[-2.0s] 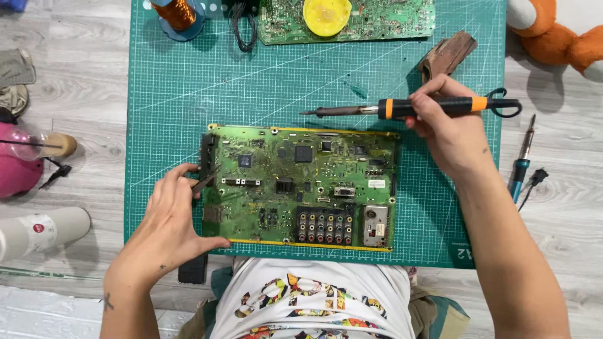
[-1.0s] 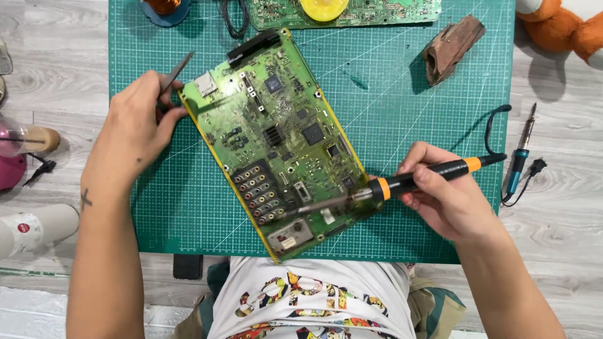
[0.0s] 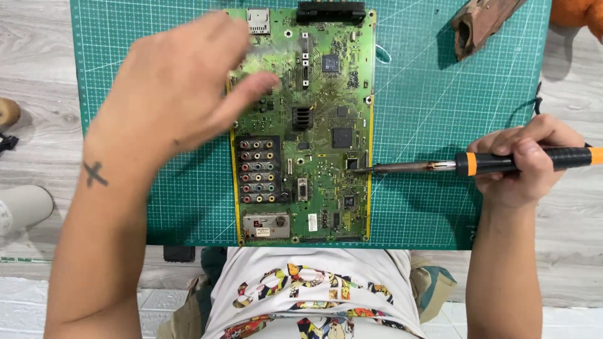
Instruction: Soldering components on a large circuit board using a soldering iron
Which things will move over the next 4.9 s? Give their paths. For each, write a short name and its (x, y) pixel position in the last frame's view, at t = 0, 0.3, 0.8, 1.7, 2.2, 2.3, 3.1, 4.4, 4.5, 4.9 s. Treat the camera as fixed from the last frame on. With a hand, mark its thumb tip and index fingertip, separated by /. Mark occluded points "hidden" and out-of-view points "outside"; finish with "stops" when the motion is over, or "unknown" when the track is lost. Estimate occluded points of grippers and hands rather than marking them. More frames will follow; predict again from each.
black and orange soldering iron: (486, 163) (481, 162) (478, 165) (477, 167) (474, 169) (475, 170) (477, 172) (473, 169) stops
metal tweezers: (269, 49) (323, 116) (322, 140) (324, 162) stops
left hand: (277, 73)/(229, 62) (308, 123)/(271, 127) (309, 137)/(284, 138) (316, 160)/(285, 157) stops
right hand: (519, 138)/(510, 156) (513, 137)/(510, 157) (512, 138)/(505, 156) (507, 142)/(503, 158) (497, 154)/(494, 160) (494, 158)/(494, 159) (497, 162)/(502, 164) (490, 148)/(501, 161) (489, 147)/(502, 161) (491, 142)/(505, 156)

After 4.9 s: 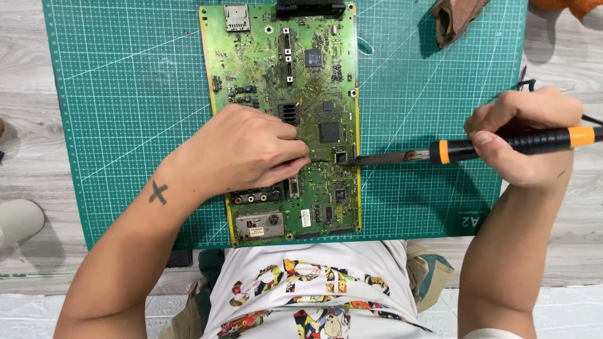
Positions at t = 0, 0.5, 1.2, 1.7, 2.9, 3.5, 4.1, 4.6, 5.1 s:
black and orange soldering iron: (460, 151) (455, 136) (457, 149) (458, 148) (462, 149) (464, 149) (468, 149) (484, 148) (468, 149)
right hand: (474, 128)/(489, 141) (464, 110)/(491, 124) (469, 127)/(494, 141) (471, 128)/(496, 138) (476, 128)/(493, 138) (479, 128)/(494, 139) (484, 131)/(497, 140) (508, 131)/(517, 134) (488, 131)/(502, 139)

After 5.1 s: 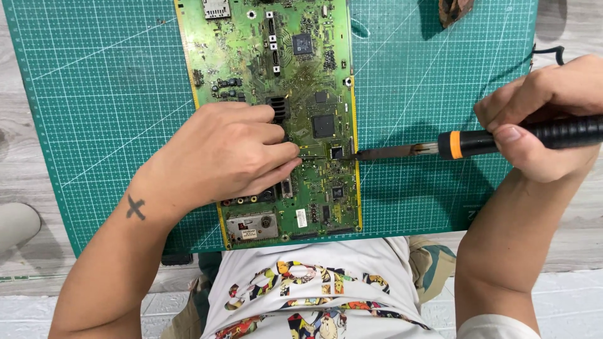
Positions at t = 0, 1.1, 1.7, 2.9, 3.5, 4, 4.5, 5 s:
large green circuit board with yellow edges: (280, 112) (280, 112) (280, 112) (280, 112) (268, 111) (280, 114) (283, 98) (288, 79)
black and orange soldering iron: (474, 143) (465, 155) (472, 153) (532, 5) (477, 29) outside (470, 79) (444, 159)
metal tweezers: (308, 156) (307, 157) (307, 157) (215, 206) (173, 188) (172, 180) (118, 96) (85, 38)
left hand: (298, 155)/(261, 161) (296, 155)/(260, 161) (299, 155)/(260, 162) (264, 270)/(207, 208) (209, 242)/(167, 209) (189, 232)/(156, 207) (131, 147)/(115, 119) (99, 66)/(68, 51)
right hand: (497, 123)/(513, 132) (482, 137)/(499, 147) (490, 131)/(503, 141) outside (526, 1)/(484, 16) outside (500, 64)/(469, 67) (440, 171)/(452, 148)

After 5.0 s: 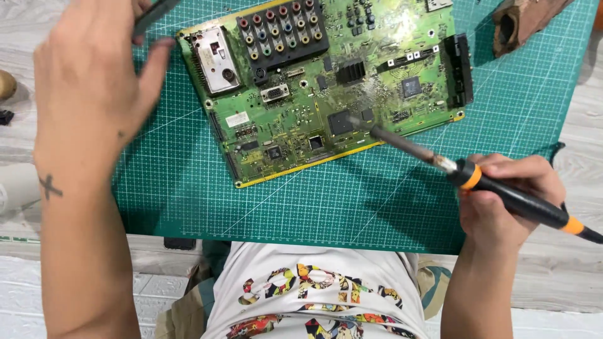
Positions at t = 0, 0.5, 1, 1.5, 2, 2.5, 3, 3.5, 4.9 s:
black and orange soldering iron: (485, 185) (462, 190) (446, 183) (443, 179) (440, 179) (439, 178) (441, 176) (441, 176) (445, 173)
metal tweezers: (155, 13) (233, 147) (247, 136) (248, 133) (243, 123) (249, 113) stops
left hand: (161, 43)/(138, 23) (295, 184)/(230, 150) (305, 178)/(242, 146) (300, 172)/(240, 145) (297, 172)/(233, 140) (297, 170)/(236, 132) (294, 171)/(237, 132) (296, 172)/(236, 133) (295, 173)/(233, 137)
right hand: (482, 195)/(492, 175) (480, 173)/(473, 181) (461, 166)/(461, 175) (457, 160)/(453, 168) (453, 160)/(453, 171) (453, 158)/(454, 173) (454, 155)/(450, 169) (457, 153)/(451, 169) (463, 151)/(458, 169)

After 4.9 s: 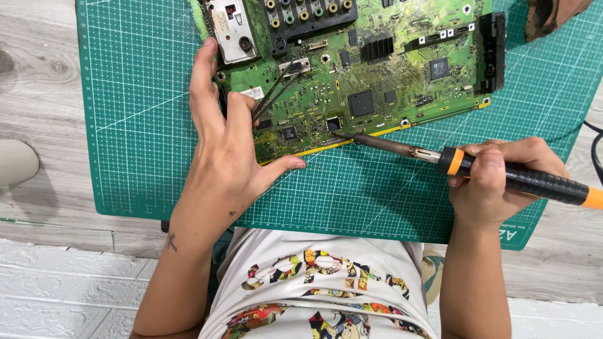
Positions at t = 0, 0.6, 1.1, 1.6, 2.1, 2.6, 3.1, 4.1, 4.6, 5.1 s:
black and orange soldering iron: (470, 167) (472, 165) (475, 164) (478, 164) (480, 165) (483, 156) (502, 156) (447, 197) (447, 198) (438, 206)
right hand: (492, 144)/(483, 162) (495, 147)/(487, 162) (498, 147)/(490, 162) (501, 145)/(492, 162) (501, 149)/(498, 167) (506, 133)/(498, 154) (528, 132)/(512, 147) (454, 201)/(449, 179) (454, 198)/(448, 179) (445, 205)/(441, 191)

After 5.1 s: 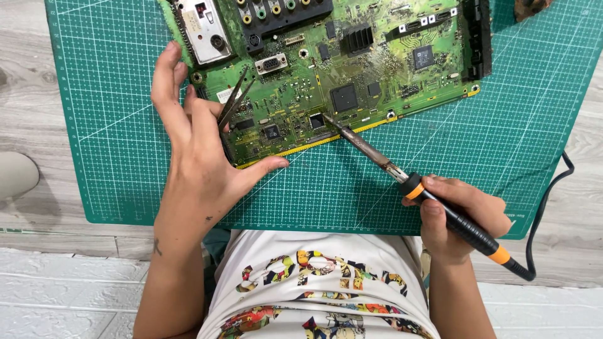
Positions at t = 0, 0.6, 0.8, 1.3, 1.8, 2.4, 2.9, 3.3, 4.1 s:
black and orange soldering iron: (427, 200) (413, 213) (412, 213) (411, 215) (411, 215) (410, 216) (410, 218) (410, 219) (418, 219)
right hand: (433, 199)/(430, 185) (416, 208)/(412, 199) (415, 211)/(410, 201) (413, 213)/(410, 204) (412, 215)/(409, 203) (412, 216)/(409, 204) (412, 216)/(409, 207) (414, 219)/(410, 208) (420, 216)/(416, 202)

